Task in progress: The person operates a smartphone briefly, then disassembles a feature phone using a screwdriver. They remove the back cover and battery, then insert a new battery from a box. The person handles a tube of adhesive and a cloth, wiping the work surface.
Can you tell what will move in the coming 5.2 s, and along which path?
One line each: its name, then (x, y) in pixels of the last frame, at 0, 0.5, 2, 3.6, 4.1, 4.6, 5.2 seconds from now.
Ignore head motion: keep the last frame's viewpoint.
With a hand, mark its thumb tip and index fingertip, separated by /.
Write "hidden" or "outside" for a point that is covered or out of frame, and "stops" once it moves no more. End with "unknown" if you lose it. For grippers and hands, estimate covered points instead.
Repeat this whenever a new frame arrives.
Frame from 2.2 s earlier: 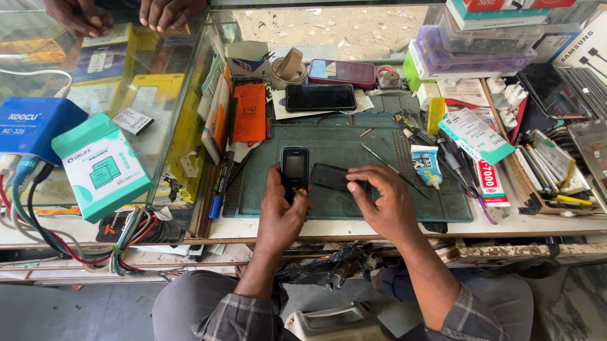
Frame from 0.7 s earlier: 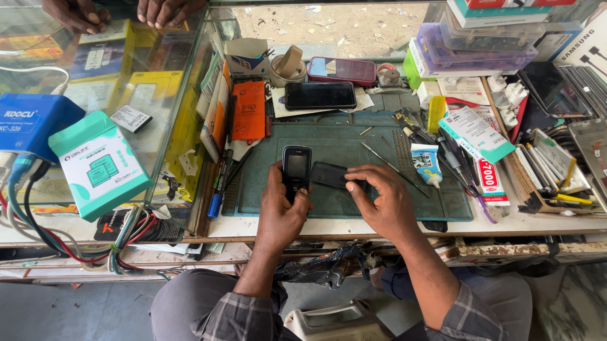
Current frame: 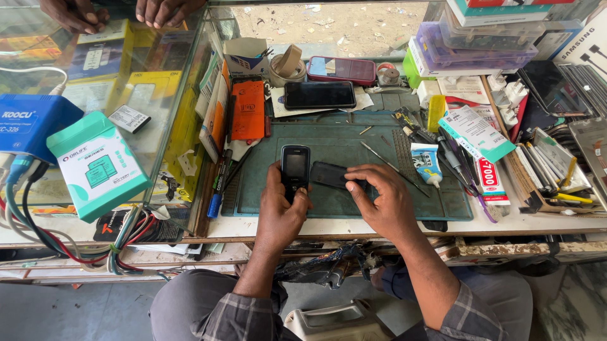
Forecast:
left hand: (302, 190)/(294, 163) (301, 193)/(292, 163) (301, 196)/(302, 173) stops

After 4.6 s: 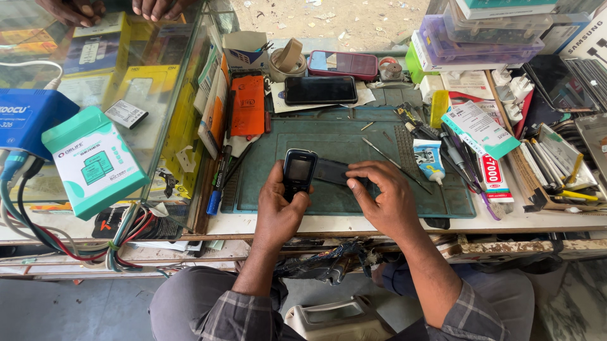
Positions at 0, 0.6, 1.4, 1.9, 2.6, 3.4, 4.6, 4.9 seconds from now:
teal phone battery: hidden hidden hidden hidden (294, 186) (296, 188) (320, 193) (326, 194)
thin metal screwdriver: (396, 166) (396, 166) (396, 166) (396, 166) (376, 151) (314, 179) hidden hidden
left hand: (302, 194)/(304, 172) (303, 195)/(305, 172) (303, 194)/(305, 172) (308, 192)/(304, 172) (286, 184)/(304, 155) (289, 175)/(311, 161) (313, 193)/(318, 178) (296, 185)/(315, 173)

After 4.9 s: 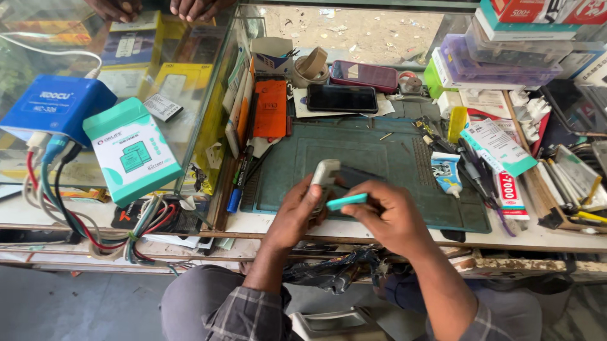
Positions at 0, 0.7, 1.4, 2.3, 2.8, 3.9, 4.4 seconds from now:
feature phone: (322, 185) (316, 185) (312, 176) (288, 183) stops
teal phone battery: (347, 201) (425, 206) (401, 200) (387, 222) (381, 230) (375, 232) (374, 232)
thin metal screwdriver: hidden (446, 219) (428, 214) hidden hidden (411, 255) (410, 257)
left hand: (320, 190)/(335, 180) (307, 180)/(333, 178) (318, 183)/(315, 179) (329, 204)/(331, 195) (357, 234)/(355, 221) (354, 234)/(353, 232) (353, 235)/(354, 234)
right hand: (343, 215)/(346, 203) (423, 215)/(420, 203) (404, 207)/(399, 201) (385, 226)/(385, 218) (391, 229)/(384, 222) (397, 232)/(380, 222) (396, 232)/(378, 221)

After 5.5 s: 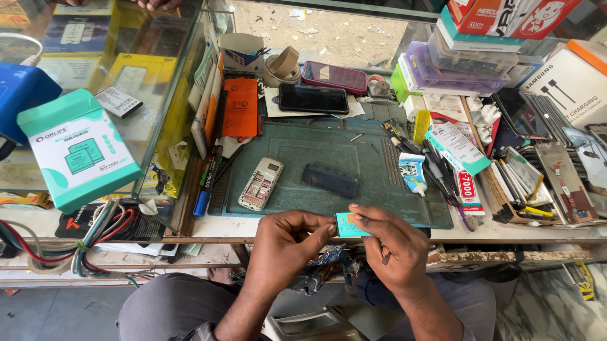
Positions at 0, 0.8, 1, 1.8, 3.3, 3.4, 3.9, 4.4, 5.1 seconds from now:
feature phone: (261, 184) (261, 184) (261, 184) (261, 184) (261, 184) (261, 184) (261, 184) (267, 179) (297, 204)
teal phone battery: (353, 224) (339, 234) (341, 234) (356, 229) (375, 223) (376, 222) (376, 215) (387, 222) (352, 223)
thin metal screwdriver: hidden (371, 271) hidden hidden hidden hidden hidden (417, 239) (405, 235)
left hand: (329, 230)/(330, 225) (319, 234)/(314, 236) (318, 236)/(313, 238) (306, 223)/(302, 225) (304, 232)/(306, 231) (313, 247)/(307, 248) (281, 216)/(276, 209) (276, 196)/(248, 157) (296, 204)/(300, 174)
right hand: (369, 226)/(360, 218) (355, 232)/(345, 226) (354, 234)/(346, 227) (358, 231)/(355, 223) (368, 227)/(367, 217) (369, 226)/(367, 216) (371, 226)/(372, 212) (385, 230)/(382, 218) (354, 231)/(352, 210)

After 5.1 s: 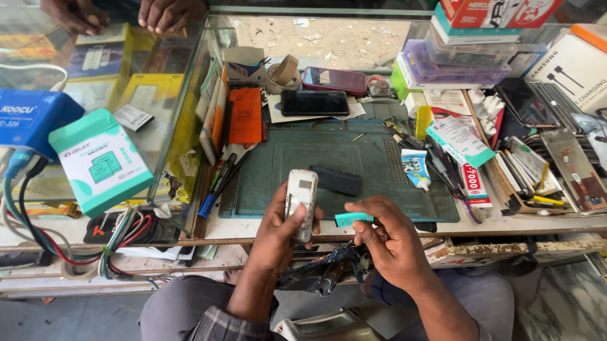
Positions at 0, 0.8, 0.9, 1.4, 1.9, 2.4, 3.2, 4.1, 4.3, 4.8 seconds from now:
feature phone: (301, 204) (312, 212) (311, 210) (315, 214) (321, 218) (316, 212) (309, 212) (285, 191) (284, 192) (281, 195)
teal phone battery: (354, 219) (356, 209) (360, 207) (351, 214) (324, 231) (314, 224) (307, 223) hidden hidden hidden
thin metal screwdriver: (407, 227) (394, 223) (392, 225) (390, 229) hidden hidden hidden (376, 220) stops
left hand: (299, 203)/(303, 176) (256, 204)/(323, 177) (288, 216)/(324, 184) (278, 213)/(326, 186) (278, 211)/(333, 187) (293, 207)/(321, 181) (308, 205)/(320, 198) (292, 205)/(278, 172) (293, 209)/(289, 182) (291, 211)/(288, 188)
right hand: (357, 227)/(353, 206) (367, 212)/(364, 185) (371, 210)/(365, 185) (359, 220)/(360, 199) (332, 237)/(330, 217) (314, 244)/(319, 208) (335, 234)/(342, 198) (363, 200)/(367, 193) (362, 200)/(367, 195) (358, 203)/(364, 199)

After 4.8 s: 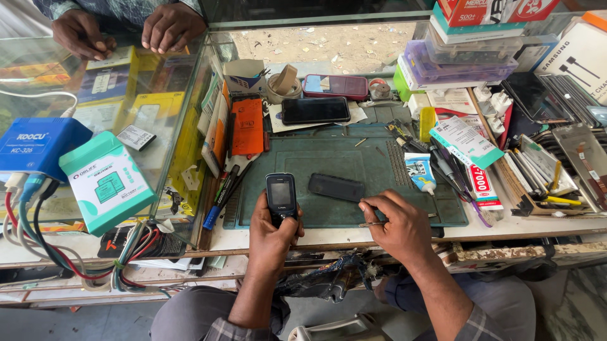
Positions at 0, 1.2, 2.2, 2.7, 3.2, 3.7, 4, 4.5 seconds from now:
thin metal screwdriver: (381, 224) (383, 221) (383, 221) (383, 221) (383, 221) (383, 222) (380, 198) (375, 165)
left hand: (293, 217)/(289, 194) (298, 218)/(293, 195) (299, 219)/(294, 192) (298, 220)/(295, 192) (297, 220)/(293, 190) (298, 218)/(289, 187) (303, 210)/(291, 194) (271, 198)/(289, 179)
right hand: (360, 207)/(366, 202) (359, 207)/(366, 205) (360, 207)/(367, 205) (360, 207)/(367, 205) (360, 207)/(368, 205) (361, 207)/(368, 205) (358, 202)/(369, 182) (343, 195)/(346, 171)

